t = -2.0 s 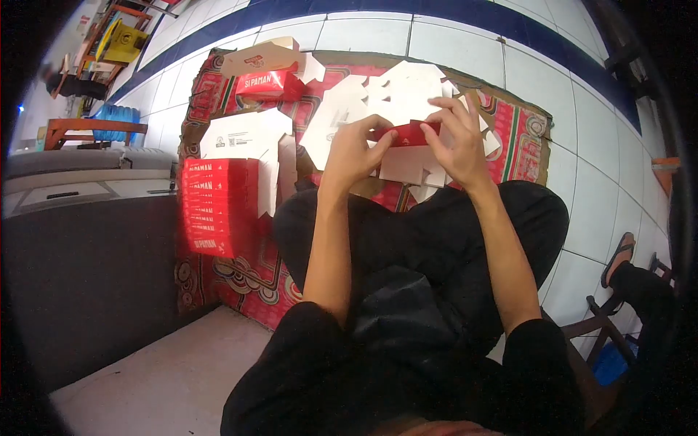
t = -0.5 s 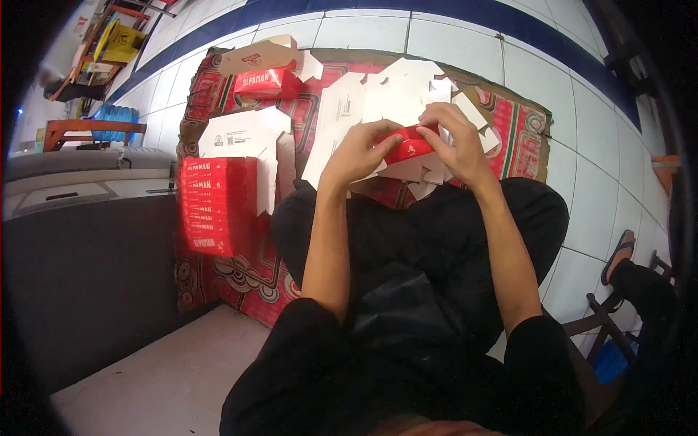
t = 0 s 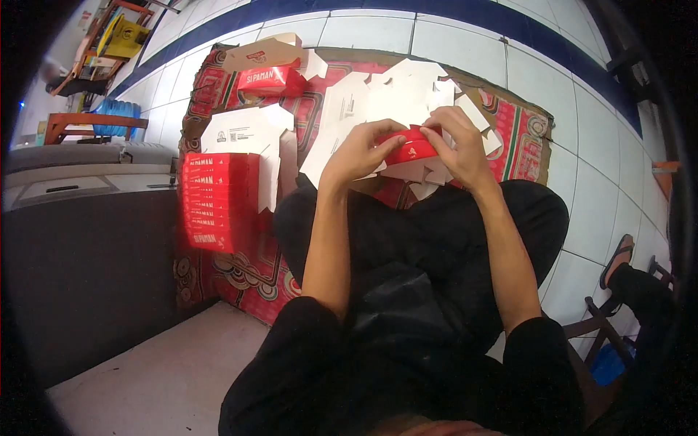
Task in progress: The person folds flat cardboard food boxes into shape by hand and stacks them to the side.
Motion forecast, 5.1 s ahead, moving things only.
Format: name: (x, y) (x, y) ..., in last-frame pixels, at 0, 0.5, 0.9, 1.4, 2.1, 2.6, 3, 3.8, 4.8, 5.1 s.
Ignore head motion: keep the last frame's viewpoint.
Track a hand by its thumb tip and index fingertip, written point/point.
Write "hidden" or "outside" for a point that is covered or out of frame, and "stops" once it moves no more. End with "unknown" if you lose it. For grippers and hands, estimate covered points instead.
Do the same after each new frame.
red and white cardboard food box: (387, 118) (388, 117) (352, 82) (353, 110) (358, 104) (320, 89) (366, 112) (362, 112) (392, 116) (399, 115)
left hand: (403, 140)/(405, 135) (410, 143)/(411, 135) (396, 113)/(386, 92) (411, 118)/(406, 103) (417, 122)/(413, 113) (398, 124)/(392, 107) (402, 119)/(391, 95) (399, 114)/(388, 99) (418, 139)/(411, 135) (414, 142)/(412, 135)
right hand: (426, 131)/(431, 127) (424, 137)/(426, 118) (408, 136)/(417, 108) (423, 127)/(422, 117) (416, 130)/(424, 111) (407, 149)/(419, 98) (427, 129)/(416, 99) (423, 132)/(416, 120) (438, 117)/(426, 103) (436, 120)/(422, 106)

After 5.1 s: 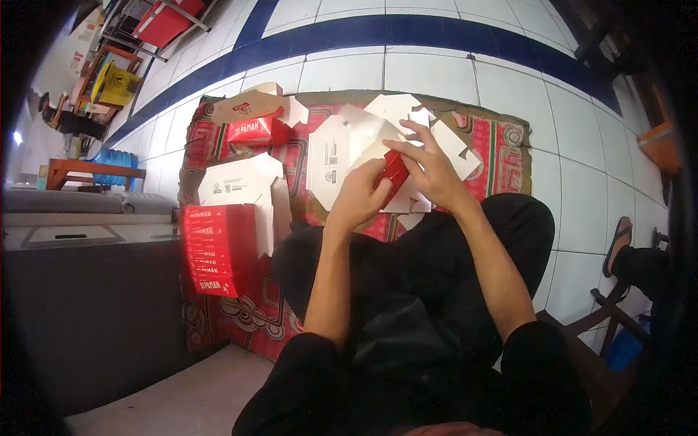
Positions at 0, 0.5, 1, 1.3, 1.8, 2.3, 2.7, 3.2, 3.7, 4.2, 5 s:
red and white cardboard food box: (376, 153) (401, 136) (386, 146) (382, 150) (383, 149) (373, 146) (419, 93) (322, 88) (236, 176) stops
red and white cardboard food box: (359, 176) (359, 176) (359, 176) (359, 176) (359, 176) (359, 176) (359, 176) (359, 176) (359, 176) (345, 164) (321, 172)
left hand: (391, 178)/(388, 172) (373, 156)/(370, 146) (369, 159)/(370, 149) (369, 162)/(371, 153) (367, 162)/(369, 155) (373, 160)/(370, 142) (372, 161)/(347, 135) (404, 204)/(404, 177) (399, 201)/(402, 175) (408, 207)/(395, 194) (395, 181)/(390, 177)
right hand: (407, 155)/(392, 143) (441, 128)/(436, 122) (403, 163)/(399, 145) (397, 167)/(397, 151) (396, 162)/(397, 147) (388, 179)/(389, 144) (438, 125)/(433, 124) (377, 179)/(376, 129) (384, 189)/(377, 171) (398, 174)/(395, 159) (421, 182)/(423, 173)

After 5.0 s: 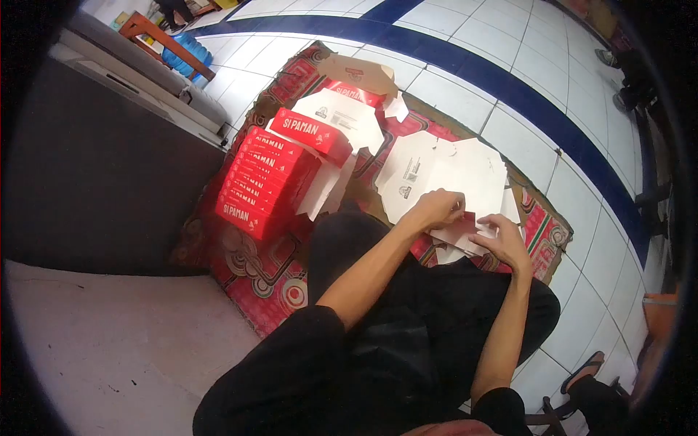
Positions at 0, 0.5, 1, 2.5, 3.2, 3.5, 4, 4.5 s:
red and white cardboard food box: (447, 180) (457, 178) (470, 176) (507, 165) (490, 179) (503, 184) (509, 201) (508, 208)
left hand: (460, 218)/(457, 212) (458, 191)/(461, 184) (463, 197)/(472, 192) (486, 201)/(490, 196) (481, 209)/(481, 197) (485, 202)/(481, 186) (472, 235)/(483, 216) (464, 169)/(468, 185)
right hand: (481, 231)/(485, 224) (504, 205)/(503, 198) (489, 205)/(492, 201) (478, 213)/(477, 204) (472, 208)/(489, 190) (468, 211)/(487, 194) (495, 209)/(516, 187) (494, 219)/(494, 205)

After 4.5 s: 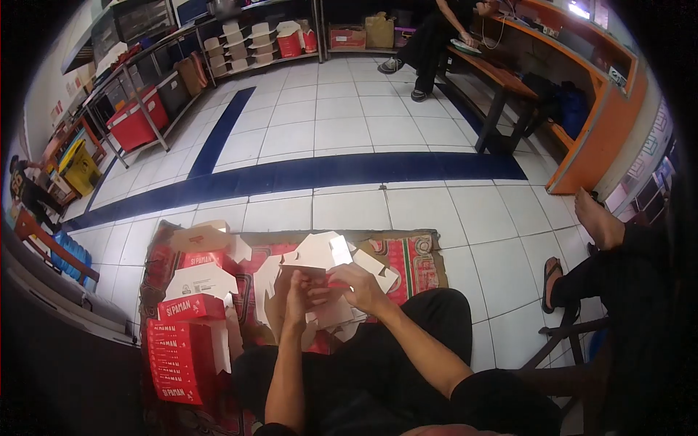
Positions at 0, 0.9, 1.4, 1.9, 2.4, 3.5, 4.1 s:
red and white cardboard food box: (305, 289) (394, 289) (374, 300) (423, 273) (410, 284) (361, 264) (410, 289)
left hand: (297, 272)/(312, 278) (358, 316)/(363, 303) (343, 298)/(343, 288) (403, 287)/(408, 277) (393, 298)/(396, 290) (340, 263)/(341, 255) (394, 297)/(400, 287)
right hand: (342, 288)/(333, 279) (432, 360)/(468, 315) (434, 342)/(466, 293) (443, 332)/(460, 290) (442, 328)/(471, 292) (437, 331)/(475, 295) (404, 338)/(433, 303)

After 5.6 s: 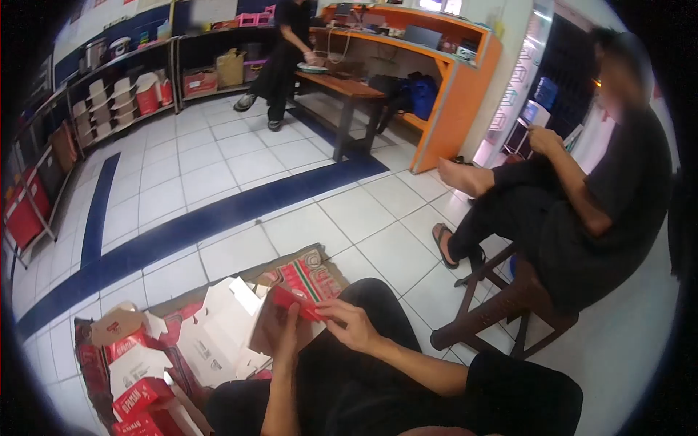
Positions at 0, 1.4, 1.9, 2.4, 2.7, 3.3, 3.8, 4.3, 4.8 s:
red and white cardboard food box: (284, 314) (305, 303) (315, 296) (309, 302) stops
left hand: (295, 303)/(287, 292) (319, 321)/(320, 307) (327, 307)/(325, 311) (316, 316)/(312, 321) (316, 315)/(314, 320) (309, 321)/(312, 316) (305, 324)/(311, 314) (307, 325)/(312, 313) (306, 317)/(308, 305)
right hand: (328, 321)/(319, 311) (341, 303)/(334, 297) (342, 311)/(328, 296) (336, 323)/(322, 309) (335, 327)/(319, 314) (333, 328)/(319, 317) (330, 331)/(318, 320) (327, 331)/(319, 316) (324, 327)/(325, 313)

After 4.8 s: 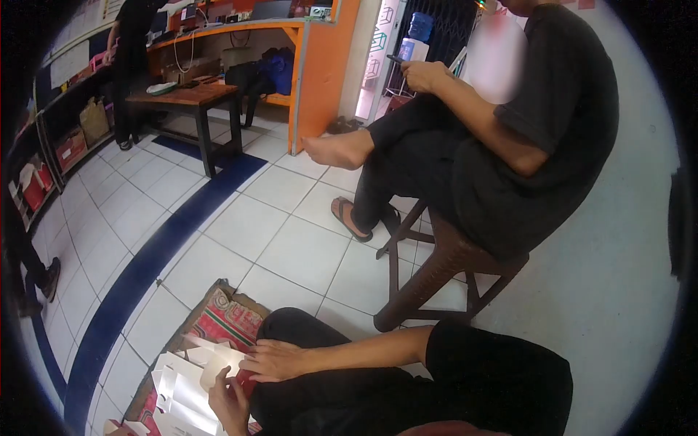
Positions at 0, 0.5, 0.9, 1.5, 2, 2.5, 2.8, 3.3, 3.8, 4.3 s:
red and white cardboard food box: (227, 368) (228, 368) (216, 380) (217, 379) (218, 383) (216, 382) (215, 387) (220, 402) (224, 404) (222, 407)
left hand: (232, 380)/(226, 368) (233, 377)/(222, 371) (216, 387)/(205, 383) (214, 389)/(207, 387) (218, 388)/(210, 387) (214, 390)/(207, 390) (214, 392)/(207, 394) (214, 406)/(205, 405) (216, 405)/(210, 403) (216, 413)/(213, 408)
right hand: (254, 380)/(247, 366) (253, 378)/(246, 366) (233, 383)/(222, 372) (230, 384)/(221, 373) (233, 385)/(223, 378) (230, 385)/(220, 377) (232, 389)/(219, 380) (237, 402)/(227, 394) (253, 421)/(229, 398) (252, 405)/(226, 390)

